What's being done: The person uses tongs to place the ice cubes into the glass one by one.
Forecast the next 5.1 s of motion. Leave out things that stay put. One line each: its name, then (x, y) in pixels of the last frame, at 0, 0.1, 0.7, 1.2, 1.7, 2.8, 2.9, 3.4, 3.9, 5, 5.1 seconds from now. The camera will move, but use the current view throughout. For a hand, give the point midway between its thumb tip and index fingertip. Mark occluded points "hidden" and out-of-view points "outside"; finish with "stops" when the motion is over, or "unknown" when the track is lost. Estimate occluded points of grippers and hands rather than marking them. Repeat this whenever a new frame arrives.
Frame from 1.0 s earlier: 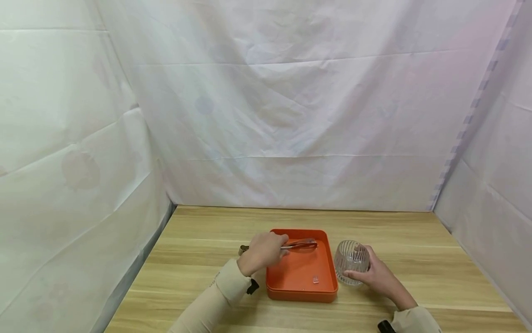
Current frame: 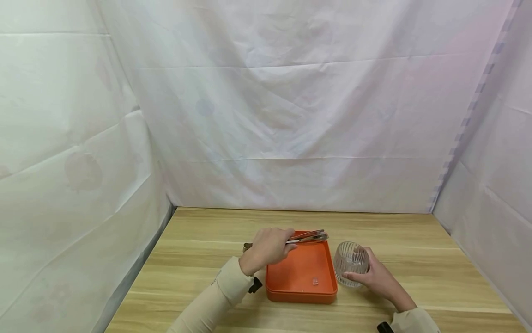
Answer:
metal tongs: (288, 241) (289, 241) (294, 238) (303, 237) (311, 242) (311, 244) (307, 243) (290, 245) (280, 262) stops
clear ice cube: (322, 236) (323, 236) (331, 233) (340, 232) (350, 240) hidden hidden hidden hidden hidden hidden
left hand: (294, 248) (294, 248) (300, 245) (308, 245) (317, 249) (318, 251) (315, 250) (295, 253) (286, 271) stops

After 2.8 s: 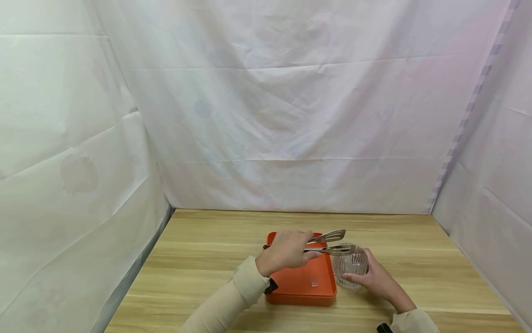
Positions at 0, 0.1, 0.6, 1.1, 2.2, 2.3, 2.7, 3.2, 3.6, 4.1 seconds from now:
metal tongs: (309, 245) (306, 244) (288, 246) (279, 263) (281, 264) (281, 264) (280, 263) (281, 264) (279, 263) (281, 249)
clear ice cube: (314, 284) (314, 284) (314, 284) (314, 284) (312, 277) (312, 277) (312, 272) (313, 272) (312, 271) (316, 251)
left hand: (317, 252) (314, 252) (294, 255) (285, 273) (288, 276) (287, 276) (285, 274) (285, 274) (285, 273) (287, 259)

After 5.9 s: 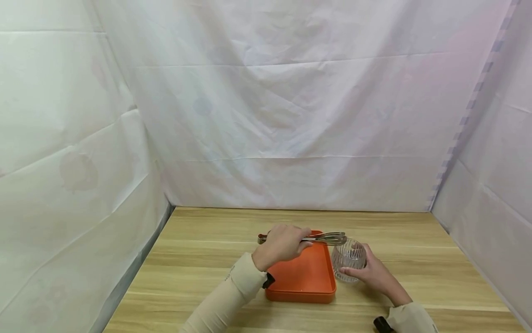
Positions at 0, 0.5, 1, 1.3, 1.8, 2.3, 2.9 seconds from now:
metal tongs: (303, 239) (305, 241) (287, 242) (266, 243) (242, 245) (230, 248) hidden
left hand: (309, 246) (311, 248) (294, 247) (275, 246) (248, 246) (234, 251) unknown

